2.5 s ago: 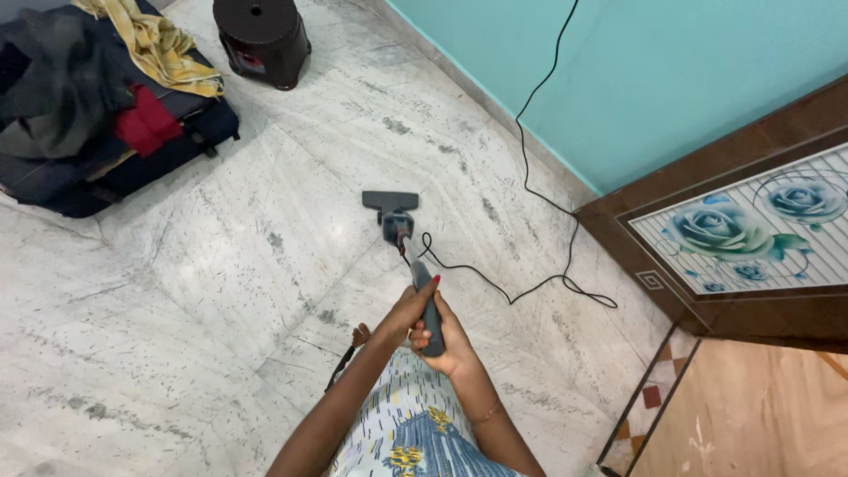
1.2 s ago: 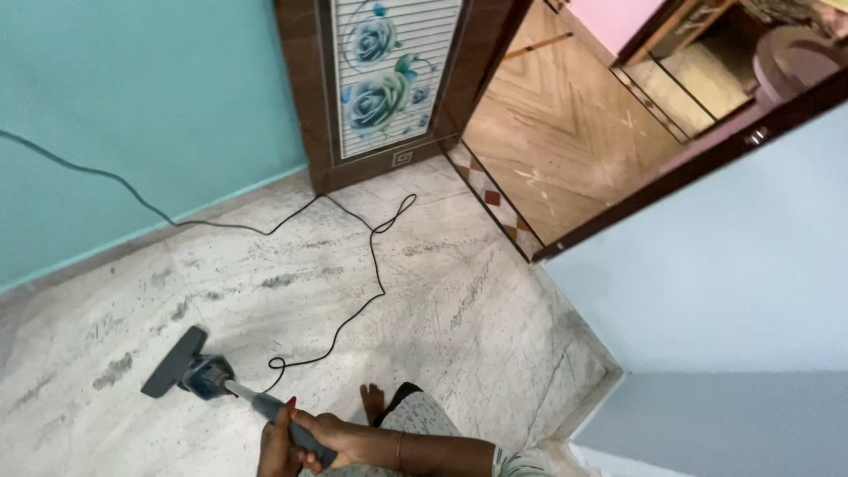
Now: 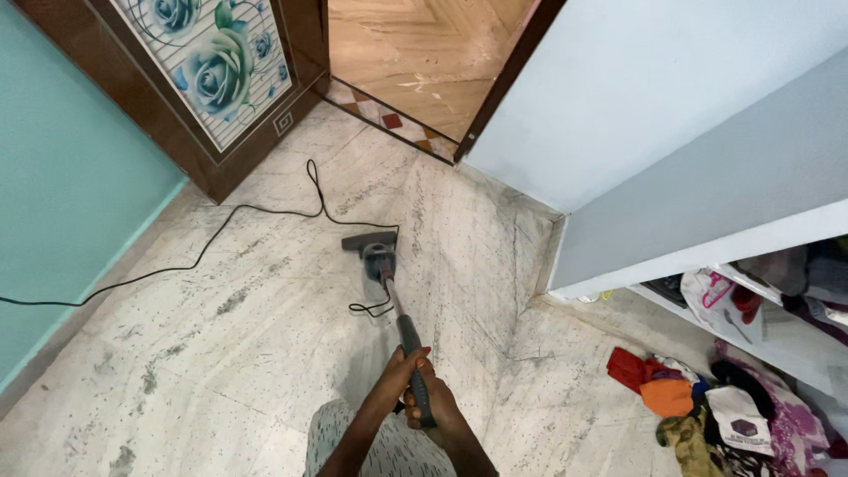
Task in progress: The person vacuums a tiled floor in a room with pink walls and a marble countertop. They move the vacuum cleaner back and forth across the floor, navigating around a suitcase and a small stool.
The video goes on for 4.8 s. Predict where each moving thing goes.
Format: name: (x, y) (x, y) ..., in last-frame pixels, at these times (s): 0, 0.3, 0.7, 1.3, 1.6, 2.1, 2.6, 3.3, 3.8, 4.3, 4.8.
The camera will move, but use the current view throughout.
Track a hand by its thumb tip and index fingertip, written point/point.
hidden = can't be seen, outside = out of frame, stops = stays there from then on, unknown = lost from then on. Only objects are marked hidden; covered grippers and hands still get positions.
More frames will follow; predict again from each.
grey corded stick vacuum cleaner: (382, 268) (410, 276) (418, 244) (402, 264) (385, 248) (358, 301) (352, 305) (357, 327) (347, 355) (333, 319) (318, 282)
left hand: (424, 350)/(423, 353) (448, 345)/(444, 356) (454, 316)/(446, 326) (446, 333)/(442, 352) (426, 317)/(429, 334) (400, 367)/(399, 389) (386, 361)/(388, 381) (398, 385)/(402, 399) (415, 383)/(415, 402) (389, 324)/(398, 339) (365, 263)/(380, 273)
right hand: (427, 358)/(412, 390) (450, 355)/(434, 381) (459, 322)/(446, 348) (449, 338)/(440, 369) (429, 324)/(423, 355) (403, 383)/(392, 425) (387, 379)/(376, 415) (407, 402)/(409, 438) (421, 400)/(423, 433) (400, 341)/(400, 359) (382, 277)/(384, 284)

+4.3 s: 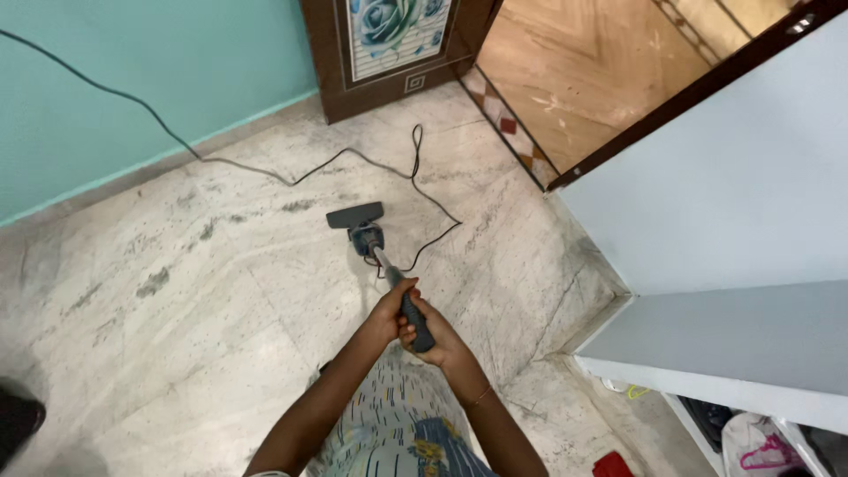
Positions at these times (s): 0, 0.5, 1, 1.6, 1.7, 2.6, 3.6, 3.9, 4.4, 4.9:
grey corded stick vacuum cleaner: (370, 244) (375, 208) (403, 234) (365, 272) (353, 268) (257, 243) (241, 239) (227, 226) (192, 278) (183, 328)
left hand: (414, 278)/(414, 295) (422, 216)/(429, 232) (466, 238)/(480, 245) (441, 259)/(454, 258) (429, 252)/(442, 250) (335, 216)/(347, 210) (274, 183)/(280, 169) (247, 165)/(247, 157) (198, 229)/(201, 218) (136, 296)/(131, 285)
right hand: (415, 296)/(406, 311) (430, 233)/(428, 241) (488, 249)/(495, 258) (468, 262)/(487, 265) (453, 253)/(470, 256) (353, 205)/(381, 201) (277, 147)/(298, 134) (251, 125)/(270, 111) (177, 174)/(182, 145) (90, 252)/(88, 224)

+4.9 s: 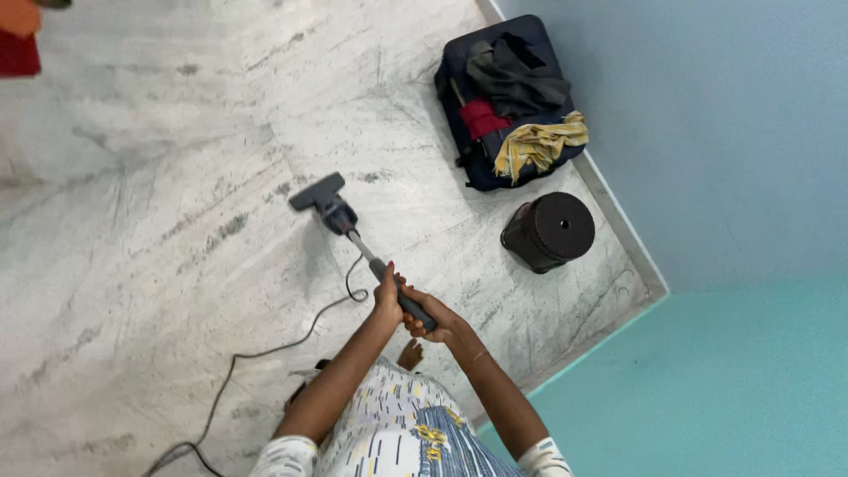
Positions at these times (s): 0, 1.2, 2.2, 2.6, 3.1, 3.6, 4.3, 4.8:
grey corded stick vacuum cleaner: (342, 221) (303, 134) (202, 127) (165, 127) (75, 159) outside outside outside
left hand: (390, 265)/(397, 278) (347, 158)/(362, 166) (261, 107)/(277, 105) (225, 111)/(239, 105) (132, 120)/(151, 119) outside/(27, 147) outside outside
right hand: (405, 290)/(407, 315) (368, 138)/(388, 159) (280, 79)/(305, 80) (235, 82)/(263, 80) (160, 90)/(173, 94) (16, 113)/(40, 106) outside outside

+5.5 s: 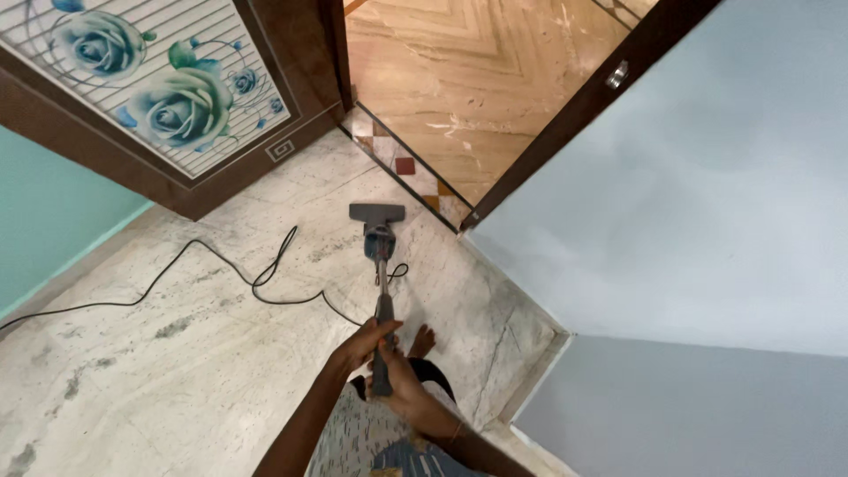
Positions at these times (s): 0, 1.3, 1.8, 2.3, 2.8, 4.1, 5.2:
grey corded stick vacuum cleaner: (380, 248) (374, 147) (366, 153) (367, 117) (380, 96) (385, 79) (391, 72)
left hand: (399, 322)/(392, 328) (407, 204)/(411, 215) (397, 228)/(398, 239) (400, 189)/(396, 204) (418, 164)/(418, 175) (424, 151)/(422, 161) (413, 137)/(413, 145)
right hand: (386, 344)/(377, 358) (406, 215)/(403, 237) (391, 242)/(394, 261) (392, 205)/(406, 211) (417, 168)/(420, 188) (418, 154)/(419, 179) (412, 138)/(423, 149)

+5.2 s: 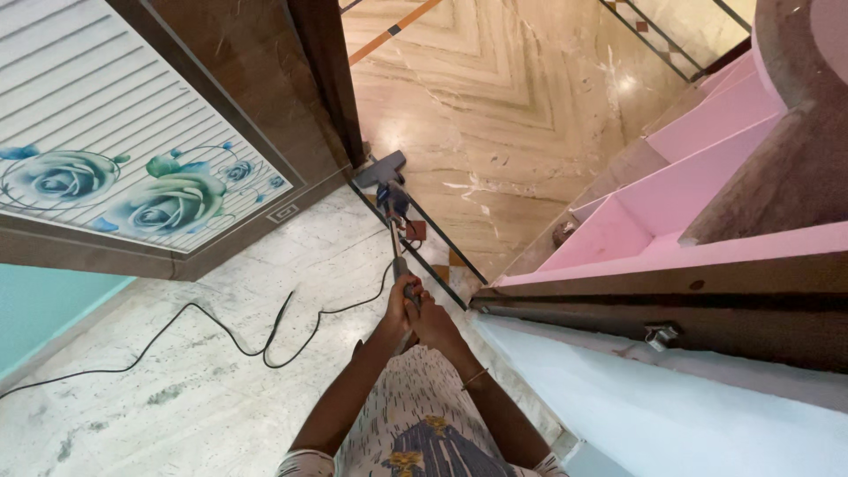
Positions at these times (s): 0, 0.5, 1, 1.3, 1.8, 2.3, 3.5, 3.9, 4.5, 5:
grey corded stick vacuum cleaner: (394, 205) (407, 221) (401, 207) (402, 205) (403, 207) (397, 197) (415, 202) (414, 190) (413, 201) (407, 206)
left hand: (414, 277)/(413, 287) (432, 299)/(432, 307) (428, 282)/(426, 293) (430, 285)/(428, 295) (436, 287)/(434, 299) (429, 272)/(431, 281) (453, 284)/(451, 294) (450, 264)/(449, 280) (447, 283)/(443, 290) (434, 285)/(430, 297)
right hand: (408, 300)/(423, 300) (424, 323)/(436, 323) (421, 307)/(436, 303) (421, 306)/(428, 318) (431, 309)/(434, 327) (428, 294)/(427, 309) (446, 301)/(433, 321) (444, 284)/(432, 302) (439, 299)/(428, 317) (429, 304)/(414, 324)

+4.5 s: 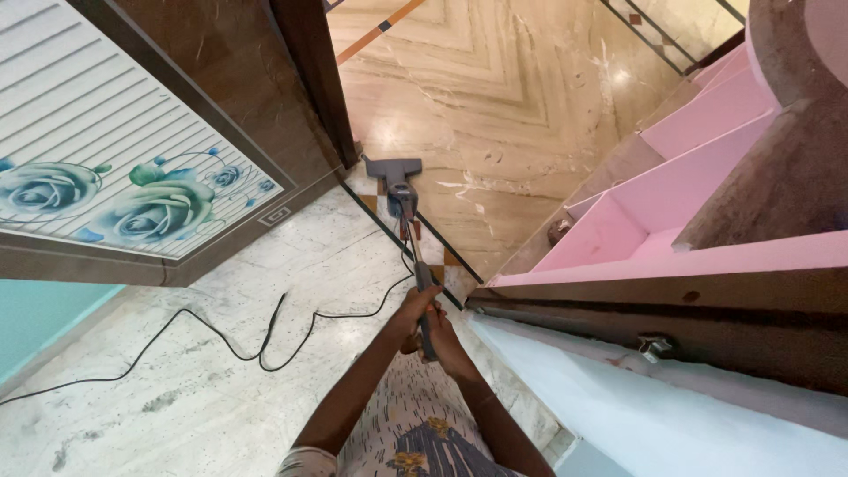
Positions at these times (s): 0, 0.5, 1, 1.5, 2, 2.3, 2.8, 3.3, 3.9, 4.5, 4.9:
grey corded stick vacuum cleaner: (403, 204) (397, 210) (401, 224) (400, 241) (395, 237) (375, 268) (400, 264) (406, 280) (457, 256) (480, 235) (499, 193)
left hand: (440, 286)/(436, 294) (426, 290)/(423, 301) (431, 303)/(427, 313) (414, 330)/(405, 331) (379, 323)/(370, 315) (340, 365)/(334, 352) (350, 350)/(346, 329) (322, 372)/(320, 357) (379, 323)/(380, 304) (404, 299)/(402, 283) (427, 254)/(428, 251)
right hand: (431, 305)/(421, 323) (421, 311)/(407, 331) (421, 322)/(408, 340) (402, 332)/(377, 343) (364, 318)/(337, 319) (334, 362)/(308, 356) (336, 344)/(312, 328) (321, 359)/(304, 341) (370, 301)/(349, 294) (400, 279)/(380, 265) (422, 240)/(401, 223)

